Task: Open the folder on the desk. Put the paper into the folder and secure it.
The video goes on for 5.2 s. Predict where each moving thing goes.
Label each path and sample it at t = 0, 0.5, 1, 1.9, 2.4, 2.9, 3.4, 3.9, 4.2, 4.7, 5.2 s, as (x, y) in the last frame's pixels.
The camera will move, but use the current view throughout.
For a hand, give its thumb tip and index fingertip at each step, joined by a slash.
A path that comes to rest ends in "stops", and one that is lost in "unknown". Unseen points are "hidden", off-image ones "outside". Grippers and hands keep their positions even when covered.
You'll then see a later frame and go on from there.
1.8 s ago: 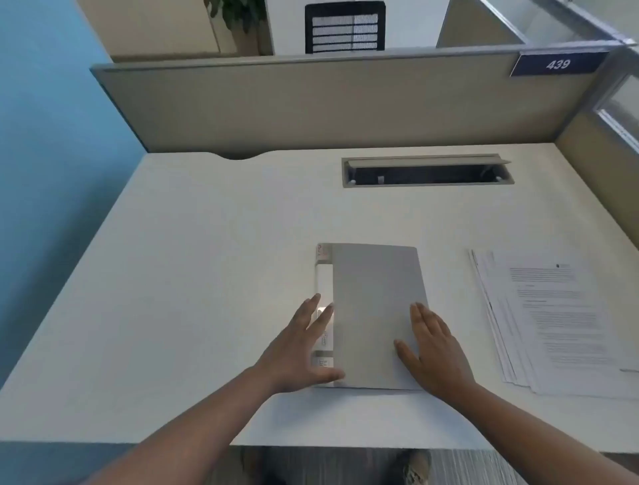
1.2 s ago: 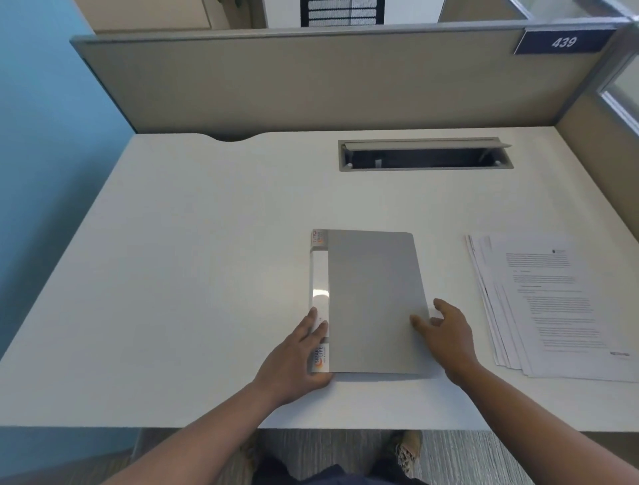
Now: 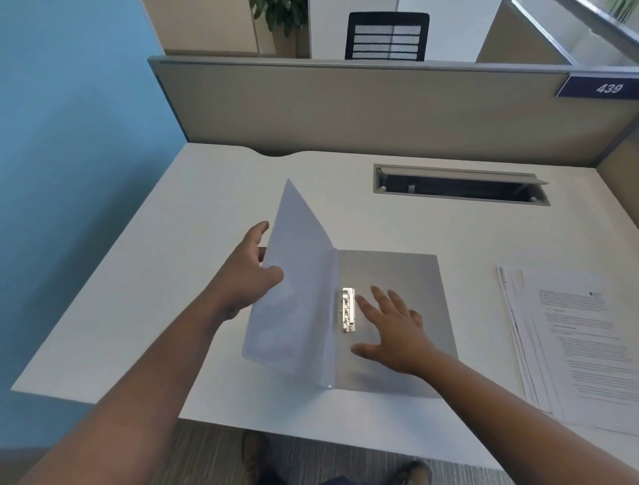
stack of printed white paper: (576, 345) (576, 345) (576, 345) (576, 345) (576, 345) (576, 345) (576, 345) (576, 345) (576, 345) (581, 351) (597, 357)
left hand: (278, 271)/(268, 221) (252, 306)/(242, 279) (348, 326)/(343, 291) (359, 331)/(350, 294) (352, 286)/(356, 291) (344, 276)/(345, 285) (347, 277)/(354, 263) (505, 323)/(510, 313) (521, 334)/(515, 335) (546, 338)/(529, 329) (562, 339)/(564, 328)
right hand: (352, 345)/(359, 293) (379, 368)/(387, 316) (382, 368)/(388, 316) (382, 368)/(388, 316) (382, 369)/(388, 316) (382, 368)/(389, 315) (416, 339)/(437, 302) (563, 369)/(575, 340) (561, 378)/(564, 346) stops

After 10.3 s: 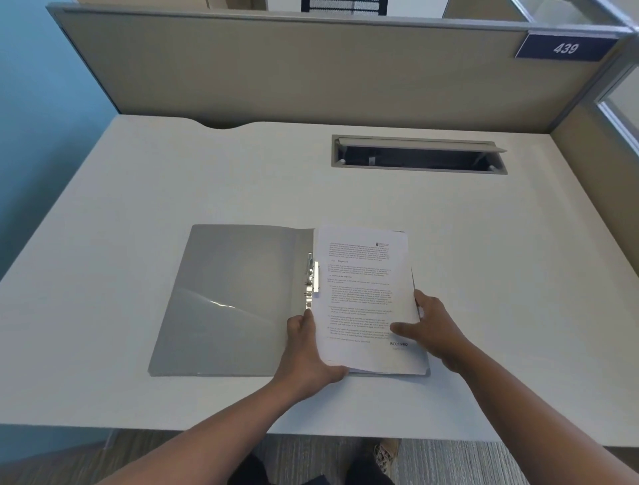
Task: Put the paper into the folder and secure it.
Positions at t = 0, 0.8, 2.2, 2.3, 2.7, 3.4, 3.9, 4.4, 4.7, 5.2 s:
left hand: (351, 371)/(323, 313) (356, 366)/(329, 321) (359, 372)/(330, 321) (360, 374)/(330, 322) (352, 377)/(324, 314) (348, 371)/(329, 326) (348, 370)/(325, 322) stops
right hand: (391, 326)/(399, 304) (410, 317)/(408, 298) (388, 377)/(410, 304) (387, 377)/(409, 307) (385, 375)/(406, 313) (387, 368)/(405, 317) stops

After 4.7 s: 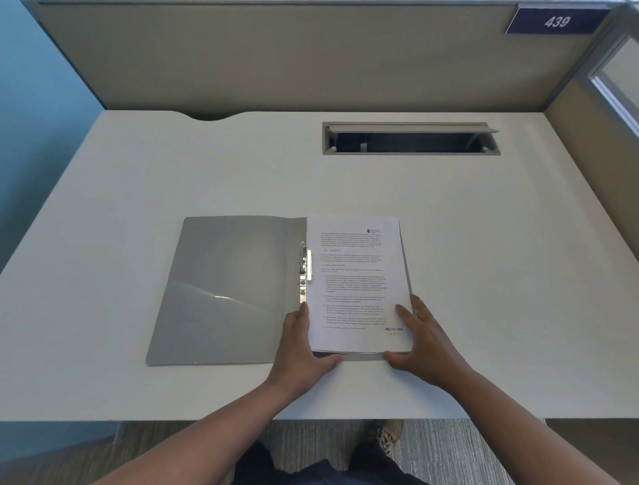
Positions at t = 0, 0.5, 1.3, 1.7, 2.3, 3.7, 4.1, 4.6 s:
left hand: (345, 355)/(319, 303) (346, 354)/(323, 305) (343, 355)/(313, 312) (329, 333)/(315, 314) (311, 328)/(315, 317) (309, 224)/(315, 220) (304, 222)/(313, 221) (302, 219)/(306, 220)

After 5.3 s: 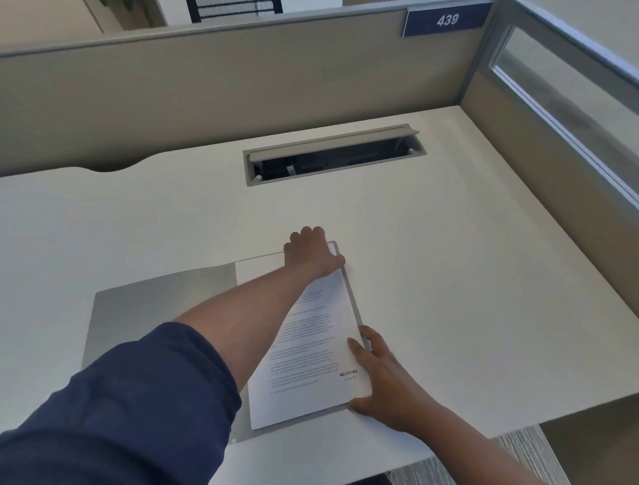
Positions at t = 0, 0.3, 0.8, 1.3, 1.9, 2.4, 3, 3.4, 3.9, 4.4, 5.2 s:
left hand: (341, 258)/(319, 244) (341, 257)/(323, 242) (338, 254)/(330, 243) (335, 251)/(329, 243) (327, 265)/(317, 246) (277, 421)/(256, 387) (272, 410)/(261, 381) (277, 406)/(266, 382) (263, 396)/(261, 385) (231, 304)/(225, 288) (246, 370)/(228, 347)
right hand: (345, 399)/(353, 330) (345, 397)/(353, 328) (344, 400)/(352, 330) (345, 398)/(355, 329) (346, 398)/(356, 329) (347, 400)/(355, 331) (345, 402)/(355, 333) (294, 372)/(292, 312) (289, 366)/(265, 318) stops

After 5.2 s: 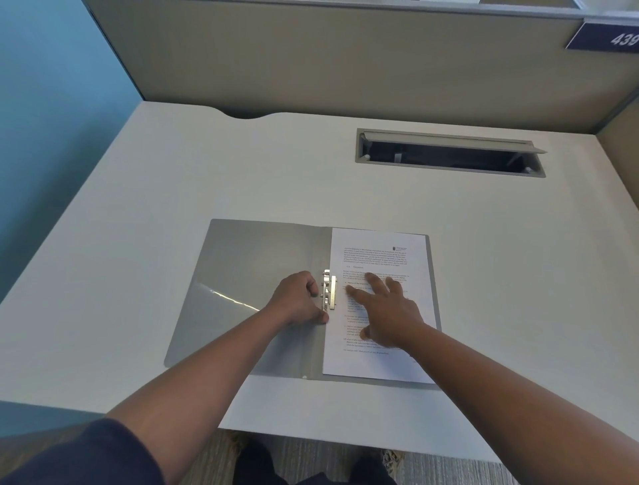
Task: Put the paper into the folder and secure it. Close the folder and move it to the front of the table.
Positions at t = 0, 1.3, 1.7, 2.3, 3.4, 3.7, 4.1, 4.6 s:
gray plastic clip folder: (310, 302) (296, 301) (297, 299) (392, 306) (384, 299) (373, 242) (341, 171) (310, 132)
left hand: (327, 323)/(314, 297) (194, 268)/(190, 271) (257, 191)/(259, 214) (345, 297)/(338, 267) (344, 283)/(333, 261) (324, 239)/(316, 216) (291, 168)/(284, 145) (270, 165)/(252, 136)
right hand: (361, 333)/(350, 284) (328, 323)/(324, 293) (306, 280)/(315, 249) (434, 287)/(421, 266) (402, 317)/(436, 276) (415, 267)/(422, 253) (389, 211)/(389, 199) (350, 164)/(356, 147)

